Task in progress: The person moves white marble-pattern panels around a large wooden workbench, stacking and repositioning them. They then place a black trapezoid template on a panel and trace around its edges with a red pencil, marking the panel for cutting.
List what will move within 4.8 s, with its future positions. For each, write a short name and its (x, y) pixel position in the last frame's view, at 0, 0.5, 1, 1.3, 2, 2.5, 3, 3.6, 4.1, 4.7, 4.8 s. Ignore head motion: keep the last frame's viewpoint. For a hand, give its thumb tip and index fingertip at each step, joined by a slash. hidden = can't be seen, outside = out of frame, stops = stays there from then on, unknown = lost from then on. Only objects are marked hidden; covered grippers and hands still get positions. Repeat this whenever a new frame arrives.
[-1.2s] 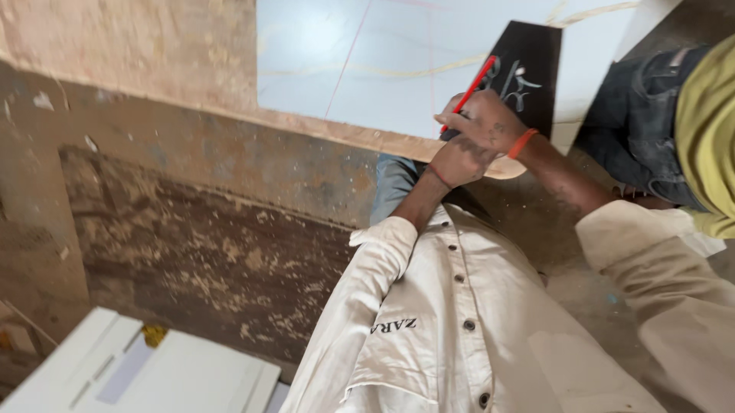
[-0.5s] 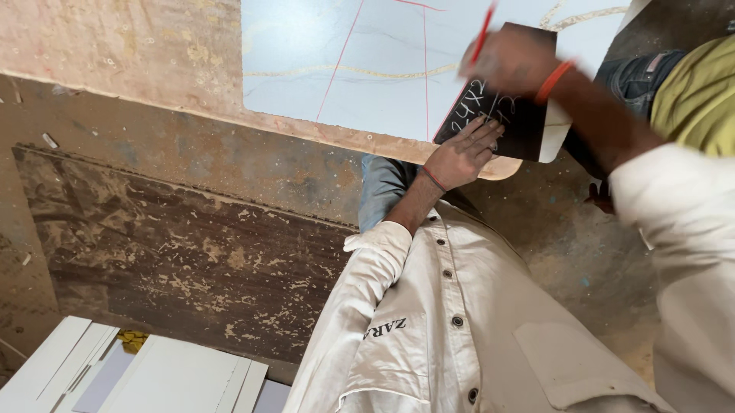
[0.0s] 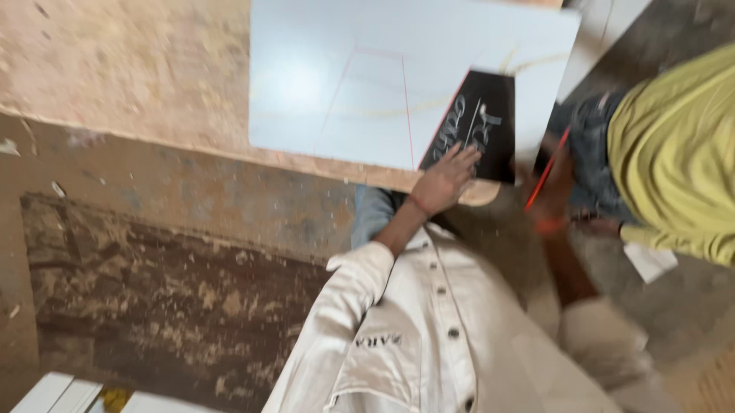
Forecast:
black trapezoid template: (479, 128) (509, 142) (469, 132) (481, 128) (480, 130) (466, 131) (455, 130) (451, 130) (452, 128) (467, 127) (471, 127)
red pencil: (547, 170) (554, 221) (498, 196) (508, 200) (510, 202) (495, 202) (488, 201) (486, 197) (486, 196) (496, 200) (500, 200)
left hand: (472, 181)/(472, 164) (470, 187)/(463, 167) (444, 187)/(438, 175) (421, 173)/(426, 161) (416, 178)/(424, 165) (407, 177)/(411, 166) (395, 177)/(396, 167) (388, 174)/(399, 162) (390, 173)/(401, 161) (405, 176)/(413, 163) (411, 176)/(418, 163)
right hand: (511, 158)/(540, 136) (534, 198)/(555, 180) (488, 194)/(500, 172) (501, 184)/(504, 171) (508, 184)/(502, 179) (495, 186)/(493, 179) (485, 180)/(485, 179) (482, 180)/(483, 179) (481, 180)/(483, 179) (490, 183)/(496, 178) (498, 180)/(507, 177)

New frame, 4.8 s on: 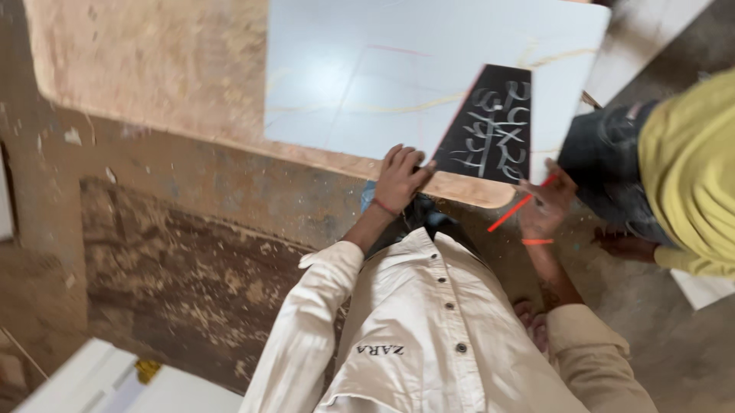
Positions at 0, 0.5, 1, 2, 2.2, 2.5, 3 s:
black trapezoid template: (491, 126) (509, 124) (499, 127) outside outside outside outside
red pencil: (520, 204) (541, 203) (515, 211) (226, 51) (198, 6) outside outside
left hand: (427, 176)/(433, 162) (433, 172)/(445, 164) (433, 178)/(437, 165) outside outside outside outside
right hand: (519, 183)/(529, 180) (540, 178)/(540, 183) (512, 192)/(526, 180) (215, 33)/(251, 13) (185, 0)/outside outside outside

